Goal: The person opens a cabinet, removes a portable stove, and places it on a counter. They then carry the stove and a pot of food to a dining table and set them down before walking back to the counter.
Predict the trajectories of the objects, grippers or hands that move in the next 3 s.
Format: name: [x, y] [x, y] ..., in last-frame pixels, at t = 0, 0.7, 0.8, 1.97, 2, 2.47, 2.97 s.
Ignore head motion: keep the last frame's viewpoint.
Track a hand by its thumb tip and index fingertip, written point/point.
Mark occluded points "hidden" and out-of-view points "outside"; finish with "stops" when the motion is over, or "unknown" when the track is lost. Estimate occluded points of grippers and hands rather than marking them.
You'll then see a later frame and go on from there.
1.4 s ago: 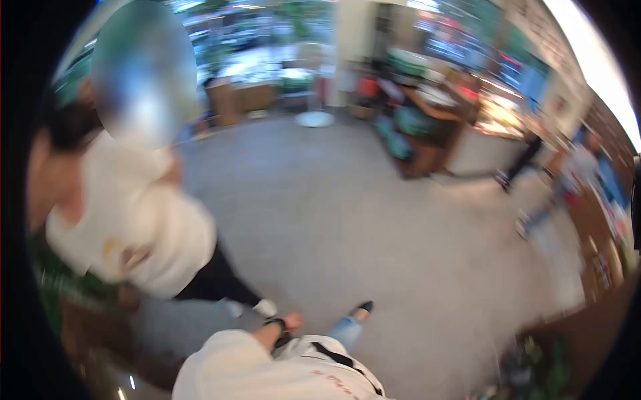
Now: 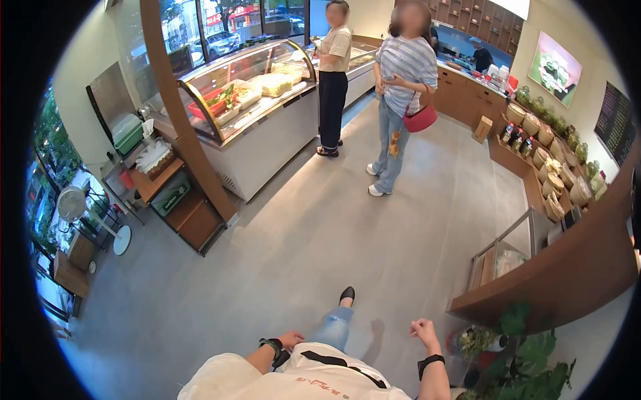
left hand: [302, 343]/[303, 339] [369, 210]/[368, 211] [374, 214]/[372, 215] [424, 155]/[422, 158] [426, 152]/[424, 155] [439, 121]/[438, 123] [436, 96]/[435, 97]
right hand: [414, 323]/[413, 329] [455, 268]/[454, 274] [462, 248]/[462, 252] [489, 169]/[489, 170] [490, 167]/[489, 168] [479, 112]/[478, 114] [486, 91]/[485, 92]

